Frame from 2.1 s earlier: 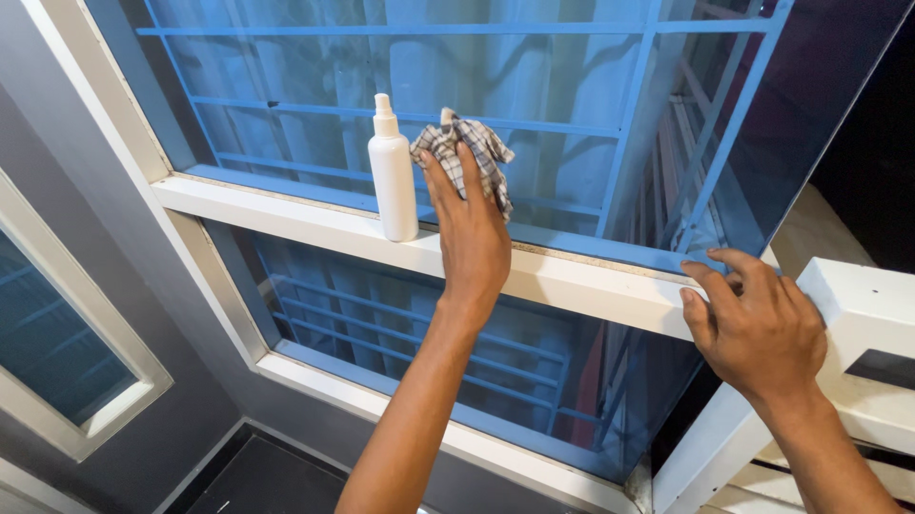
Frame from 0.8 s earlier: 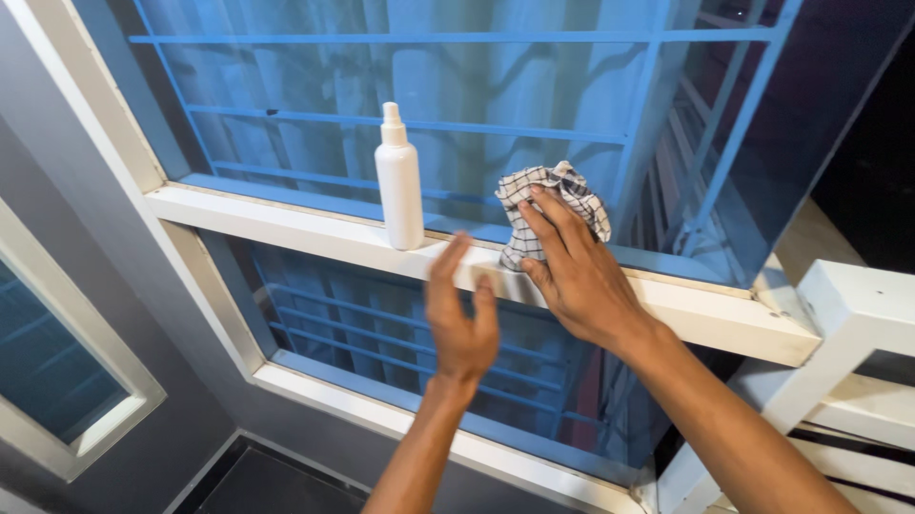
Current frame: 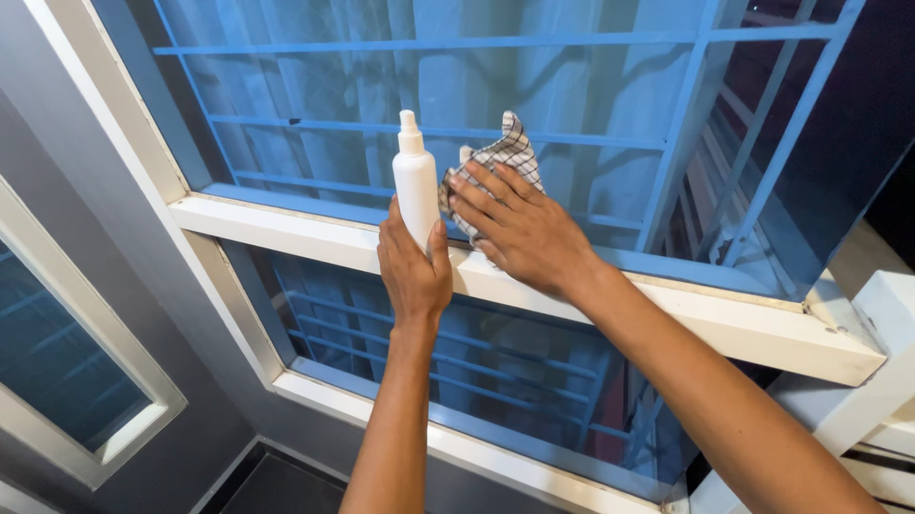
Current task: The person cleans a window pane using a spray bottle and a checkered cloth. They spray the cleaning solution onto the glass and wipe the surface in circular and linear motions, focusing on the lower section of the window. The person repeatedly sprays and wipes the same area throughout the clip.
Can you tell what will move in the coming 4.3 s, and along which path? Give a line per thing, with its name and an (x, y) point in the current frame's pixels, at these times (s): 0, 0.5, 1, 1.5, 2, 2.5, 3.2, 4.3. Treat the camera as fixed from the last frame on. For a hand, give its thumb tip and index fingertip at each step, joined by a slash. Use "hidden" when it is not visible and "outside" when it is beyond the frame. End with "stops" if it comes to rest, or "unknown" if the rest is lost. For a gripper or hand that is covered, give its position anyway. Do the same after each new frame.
checkered cloth: (493, 174) (528, 134) (519, 160) (481, 149) (536, 134) (477, 170) (469, 165) (515, 127)
left hand: (441, 220)/(398, 193) (440, 220)/(392, 192) (427, 220)/(377, 192) stops
right hand: (476, 245)/(453, 192) (500, 198)/(477, 143) (504, 231)/(475, 177) (457, 215)/(436, 161) (495, 191)/(483, 145) (476, 239)/(453, 207) (474, 235)/(445, 204) (499, 196)/(478, 158)

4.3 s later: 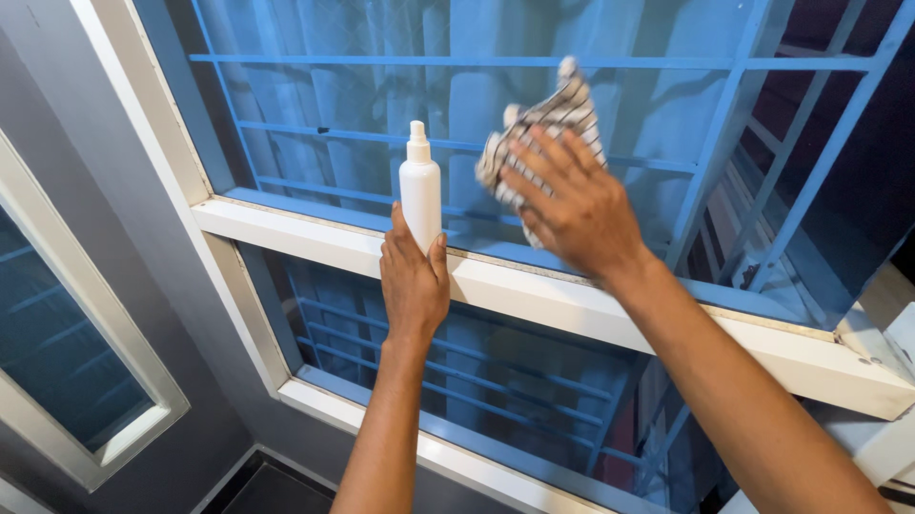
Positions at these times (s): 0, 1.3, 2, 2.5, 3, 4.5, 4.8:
checkered cloth: (540, 143) (492, 162) (495, 163) (539, 118) (516, 198) (544, 163) (641, 127)
right hand: (521, 210)/(502, 171) (484, 240)/(457, 191) (485, 237)/(461, 191) (508, 194)/(491, 140) (524, 272)/(495, 242) (520, 237)/(502, 182) (591, 206)/(589, 142)

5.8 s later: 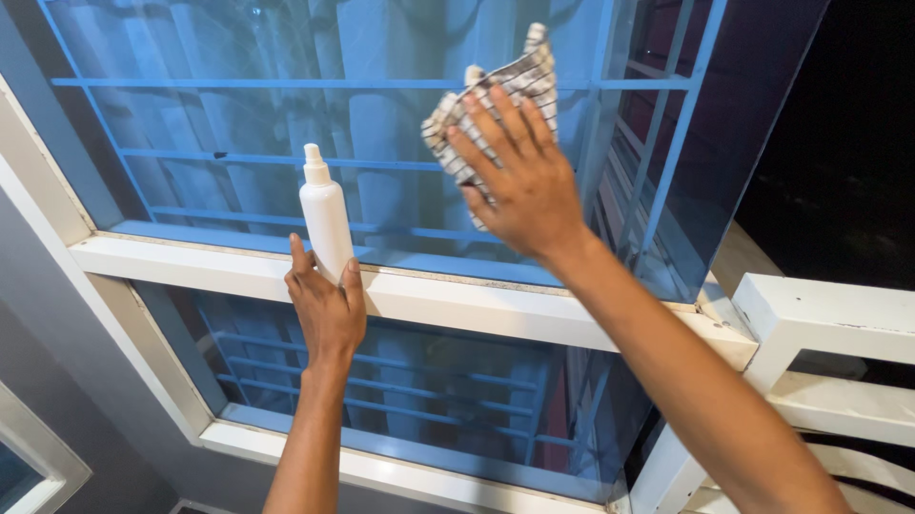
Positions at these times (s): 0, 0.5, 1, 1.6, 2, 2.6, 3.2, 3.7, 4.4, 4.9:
checkered cloth: (493, 117) (499, 178) (540, 121) (657, 122) (589, 169) (614, 125) (709, 137) (629, 185) (634, 159) (744, 105)
left hand: (356, 264)/(293, 237) (348, 265)/(281, 240) (480, 210)/(432, 171) (515, 219)/(480, 167) (518, 224)/(481, 170) unknown
right hand: (465, 190)/(448, 132) (485, 246)/(462, 196) (499, 195)/(493, 129) (587, 186)/(604, 122) (543, 233)/(546, 174) (548, 190)/(564, 127) (630, 198)/(658, 135) (581, 251)/(587, 194) (581, 222)/(589, 161) (651, 162)/(698, 90)

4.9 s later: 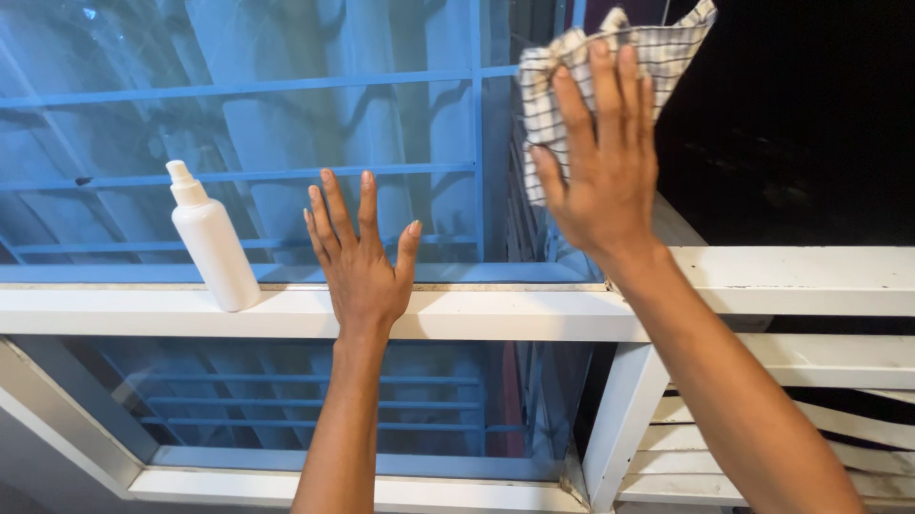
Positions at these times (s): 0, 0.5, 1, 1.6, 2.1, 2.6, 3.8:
checkered cloth: (603, 86) (513, 185) (519, 111) (574, 107) (485, 192) (485, 129) (495, 194)
right hand: (532, 150)/(557, 74) (486, 246)/(471, 192) (464, 174)/(469, 105) (521, 161)/(536, 88) (463, 255)/(444, 204) (445, 192)/(439, 127) (470, 260)/(453, 206)

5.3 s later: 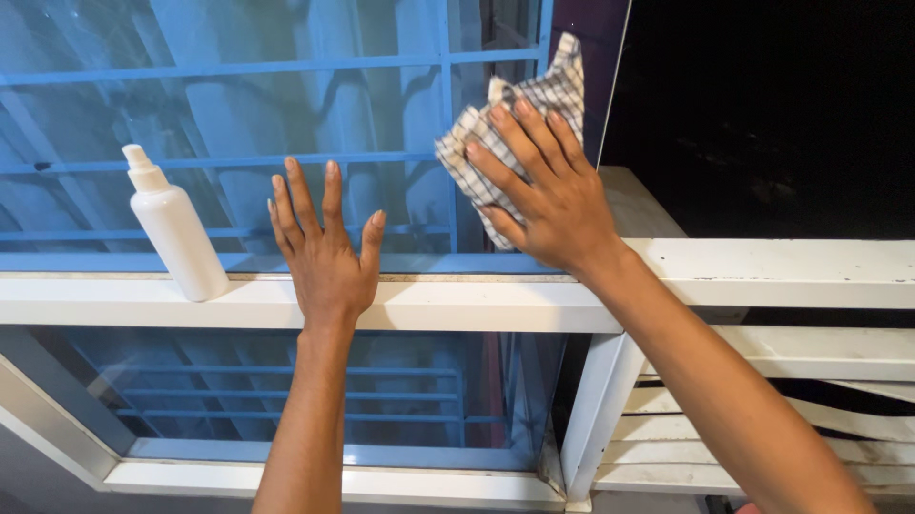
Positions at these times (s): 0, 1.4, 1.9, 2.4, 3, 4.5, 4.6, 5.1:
checkered cloth: (515, 140) (584, 19) (597, 53) (500, 127) (546, 104) (551, 157) (513, 164) (578, 135)
left hand: (381, 214)/(333, 163) (443, 224)/(406, 163) (447, 223)/(408, 164) (446, 223)/(411, 165) (437, 217)/(412, 164) (428, 212)/(405, 164) unknown
right hand: (479, 209)/(467, 150) (535, 64)/outside (539, 110)/(566, 26) (453, 190)/(459, 125) (480, 154)/(505, 85) (534, 178)/(549, 145) (491, 197)/(506, 152) (553, 170)/(573, 131)

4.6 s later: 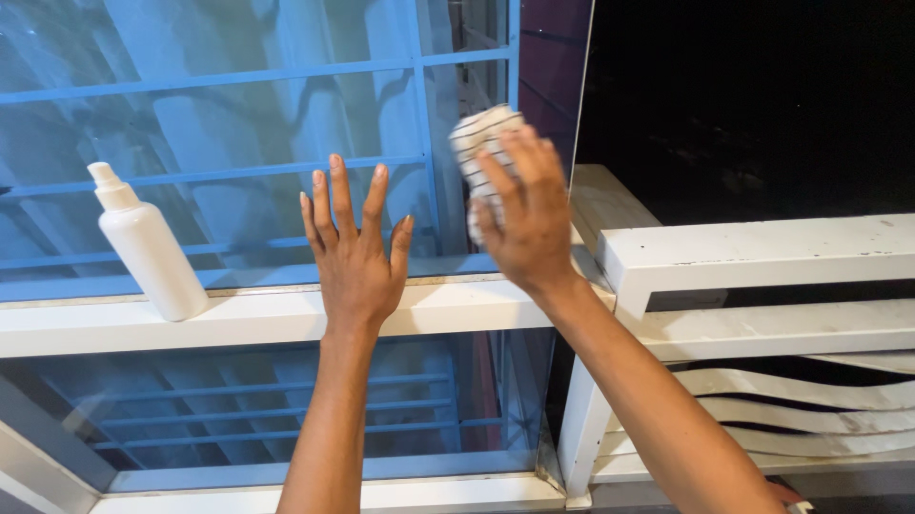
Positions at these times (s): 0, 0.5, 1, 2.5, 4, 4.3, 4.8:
checkered cloth: (490, 164) (552, 132) (447, 182) (449, 180) (455, 131) (515, 112) (418, 133)
right hand: (470, 199)/(482, 153) (529, 168)/(547, 129) (445, 232)/(421, 194) (436, 254)/(406, 217) (430, 205)/(402, 162) (485, 174)/(468, 128) (393, 204)/(373, 153)

